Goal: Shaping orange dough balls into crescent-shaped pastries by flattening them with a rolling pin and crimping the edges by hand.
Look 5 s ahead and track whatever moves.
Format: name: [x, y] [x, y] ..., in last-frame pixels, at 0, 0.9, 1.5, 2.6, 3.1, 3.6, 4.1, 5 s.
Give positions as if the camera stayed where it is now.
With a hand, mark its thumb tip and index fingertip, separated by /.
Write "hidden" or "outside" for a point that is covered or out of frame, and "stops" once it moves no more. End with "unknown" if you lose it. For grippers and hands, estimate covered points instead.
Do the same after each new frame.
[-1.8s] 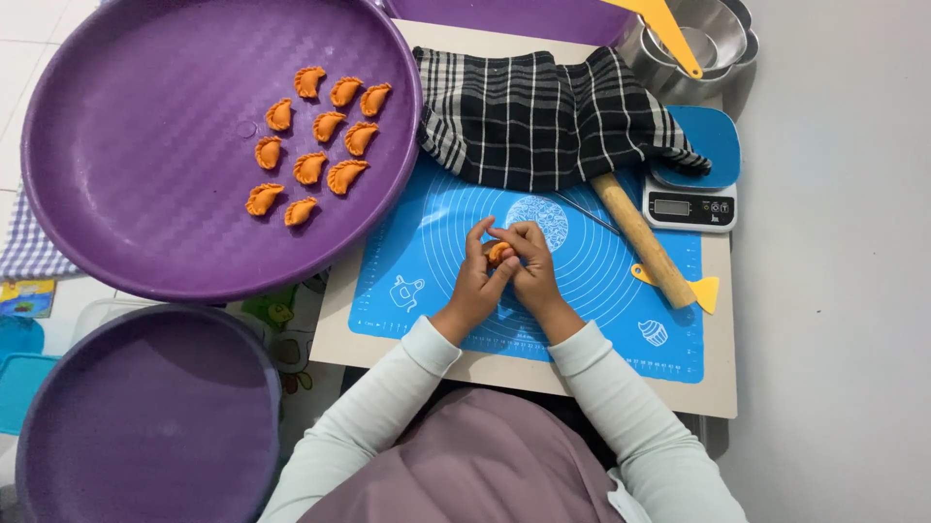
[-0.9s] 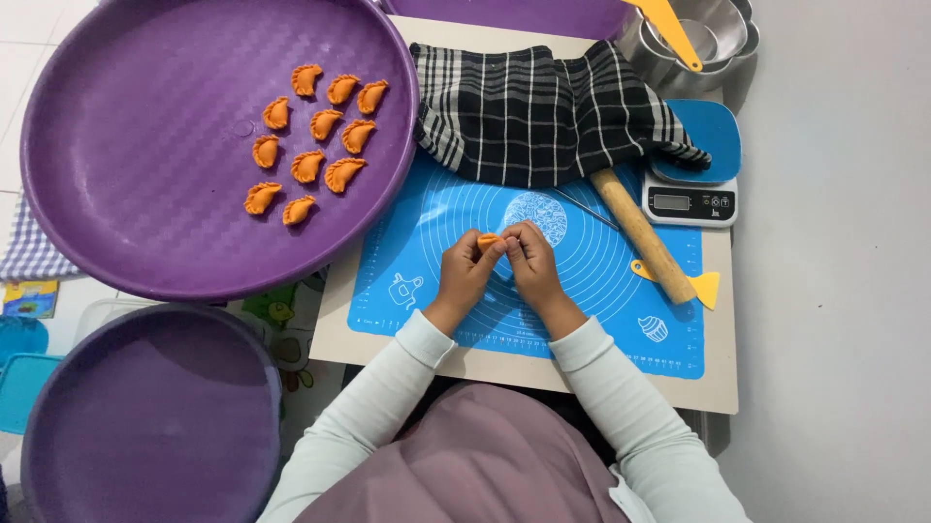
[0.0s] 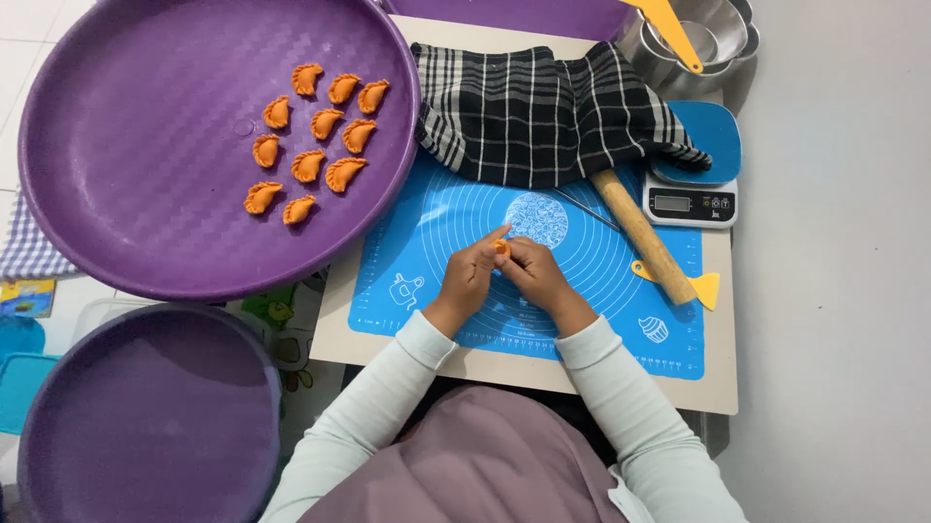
orange dough piece (pastry wrapper): [500, 248] [502, 245] [503, 251] [508, 249] [504, 252] [519, 275] [513, 282] [515, 283]
wooden rolling pin: [642, 235] [642, 235] [642, 235] [642, 235] [642, 235] [642, 234] [642, 223] [520, 284]
left hand: [493, 242]/[513, 220] [502, 244]/[508, 262] [505, 245]/[500, 265] [508, 249]/[509, 240] [511, 248]/[512, 246] [523, 274]/[525, 248] [530, 299]/[513, 247] [511, 249]/[490, 213]
right hand: [491, 254]/[507, 274] [511, 247]/[502, 270] [507, 246]/[505, 266] [517, 237]/[513, 239] [514, 247]/[516, 251] [645, 235]/[654, 231] [636, 246]/[658, 232] [529, 254]/[542, 228]

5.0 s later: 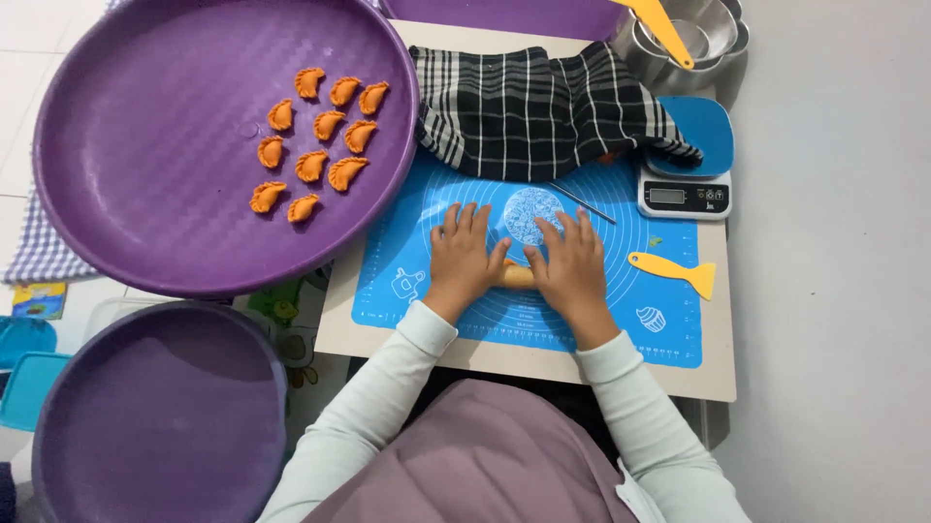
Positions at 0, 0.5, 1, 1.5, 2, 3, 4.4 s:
left hand: [508, 244]/[487, 209] [507, 227]/[481, 195] [506, 222]/[482, 191] [506, 227]/[483, 196] [507, 224]/[485, 193] [507, 234]/[480, 201] [507, 263]/[477, 229]
right hand: [526, 248]/[539, 223] [521, 231]/[542, 193] [525, 225]/[547, 191] [524, 225]/[547, 192] [526, 224]/[549, 193] [527, 234]/[546, 204] [519, 268]/[531, 238]

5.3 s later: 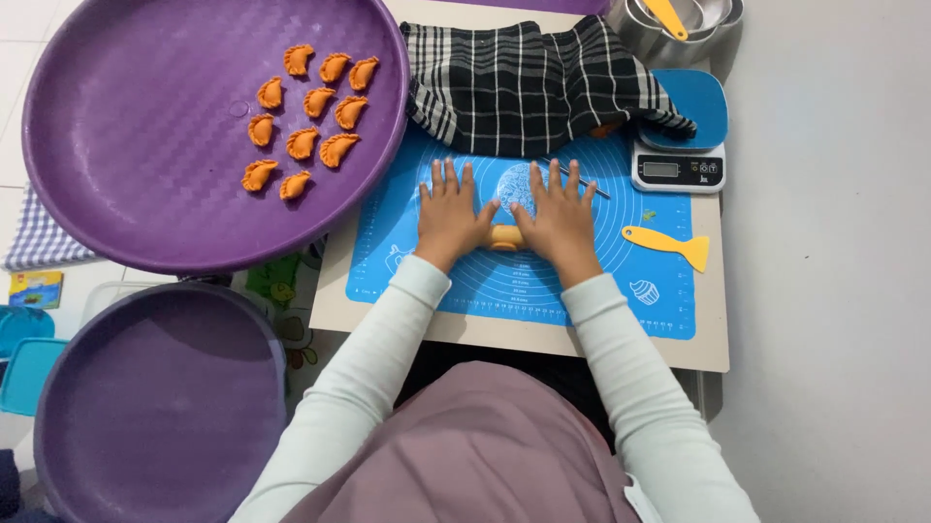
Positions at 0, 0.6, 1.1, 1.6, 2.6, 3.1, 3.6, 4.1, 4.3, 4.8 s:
wooden rolling pin: [505, 235] [501, 251] [504, 233] [501, 217] [504, 226] [504, 237] [516, 247] [634, 209] [634, 208] [592, 181]
left hand: [500, 204]/[467, 168] [492, 234]/[466, 204] [490, 208]/[464, 168] [480, 167]/[460, 145] [489, 195]/[462, 160] [491, 222]/[469, 185] [469, 257]/[476, 245] [481, 256]/[468, 232] [497, 256]/[474, 224] [496, 236]/[492, 205]
right hand: [513, 205]/[534, 168] [512, 234]/[522, 206] [516, 203]/[533, 162] [515, 167]/[542, 118] [516, 190]/[545, 148] [521, 210]/[538, 173] [527, 271]/[541, 247] [652, 238]/[669, 232] [646, 215]/[656, 194] [608, 138]/[614, 133]

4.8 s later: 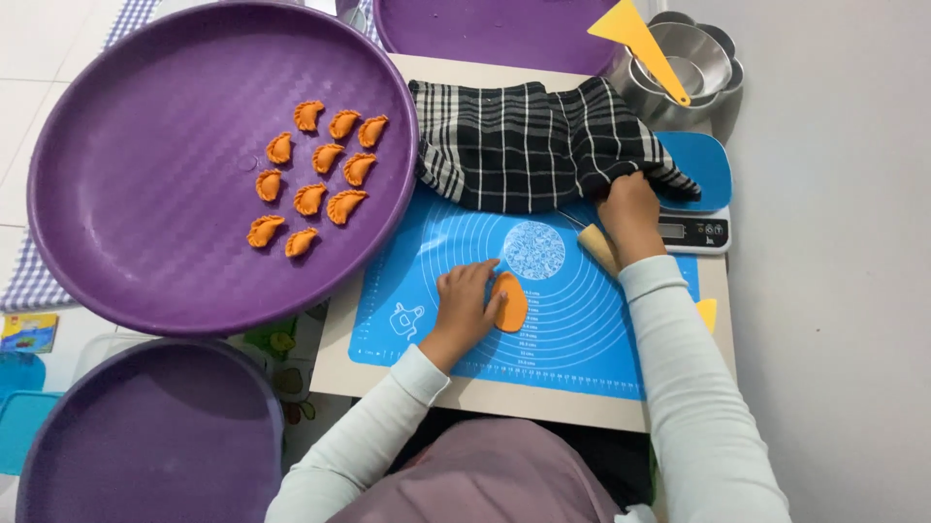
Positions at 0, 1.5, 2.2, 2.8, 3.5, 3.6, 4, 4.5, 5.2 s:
left hand: [503, 295]/[498, 265] [513, 300]/[514, 294] [496, 272]/[499, 269] stops
right hand: [614, 199]/[620, 194] [624, 201]/[621, 198] [623, 192]/[620, 194] [630, 186]/[625, 170] [621, 193]/[617, 185] [608, 196]/[610, 187] [607, 200]/[612, 203] [603, 204]/[609, 210] [605, 201]/[609, 211]

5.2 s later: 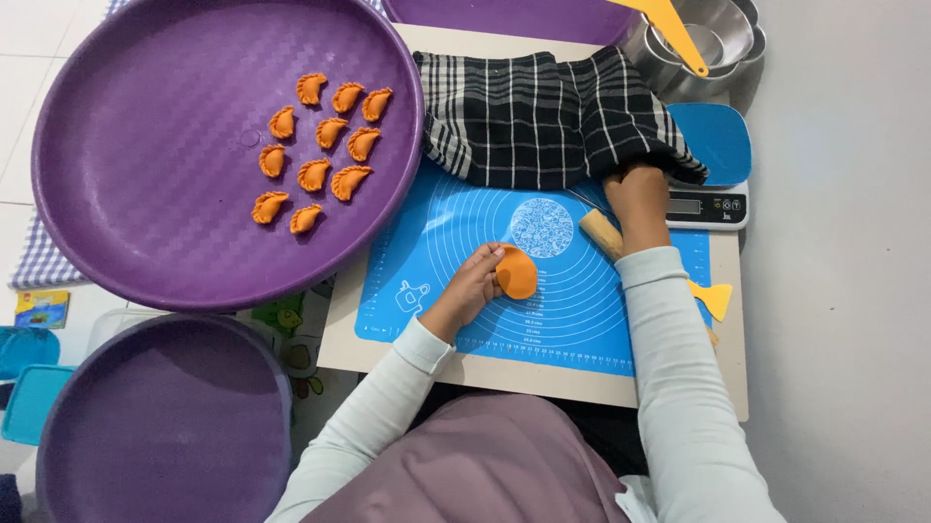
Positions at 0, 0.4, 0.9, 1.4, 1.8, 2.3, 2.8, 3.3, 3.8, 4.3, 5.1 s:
small orange dough ball: hidden hidden hidden hidden [659, 155] [659, 153] [660, 152] [661, 141] [640, 152] [637, 146] hidden
right hand: [617, 178]/[621, 188] [627, 175]/[626, 181] [630, 162]/[622, 165] [634, 154]/[629, 196] [648, 147]/[660, 131] [653, 153]/[646, 153] [659, 143]/[661, 126] [661, 145]/[678, 114] [624, 149]/[628, 149] [629, 146]/[644, 120] [617, 144]/[620, 154]

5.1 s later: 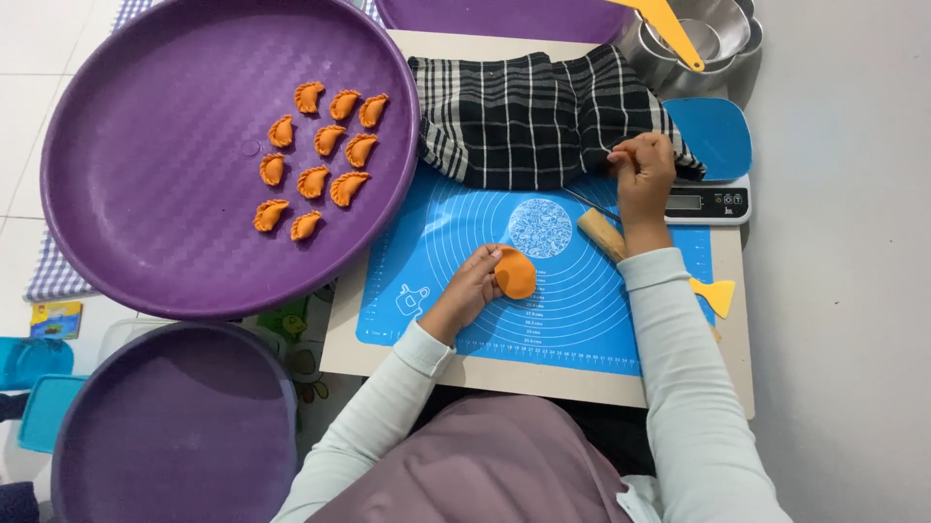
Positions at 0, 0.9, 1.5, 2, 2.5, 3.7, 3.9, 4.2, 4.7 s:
small orange dough ball: hidden [567, 214] hidden hidden [564, 233] [552, 233] [551, 239] [560, 236] [565, 232]
right hand: [611, 142]/[615, 152] [564, 209]/[551, 204] [536, 232]/[530, 217] [537, 235]/[526, 228] [562, 235]/[553, 223] [548, 229]/[541, 226] [543, 233]/[538, 236] [540, 232]/[545, 231] [558, 225]/[552, 223]

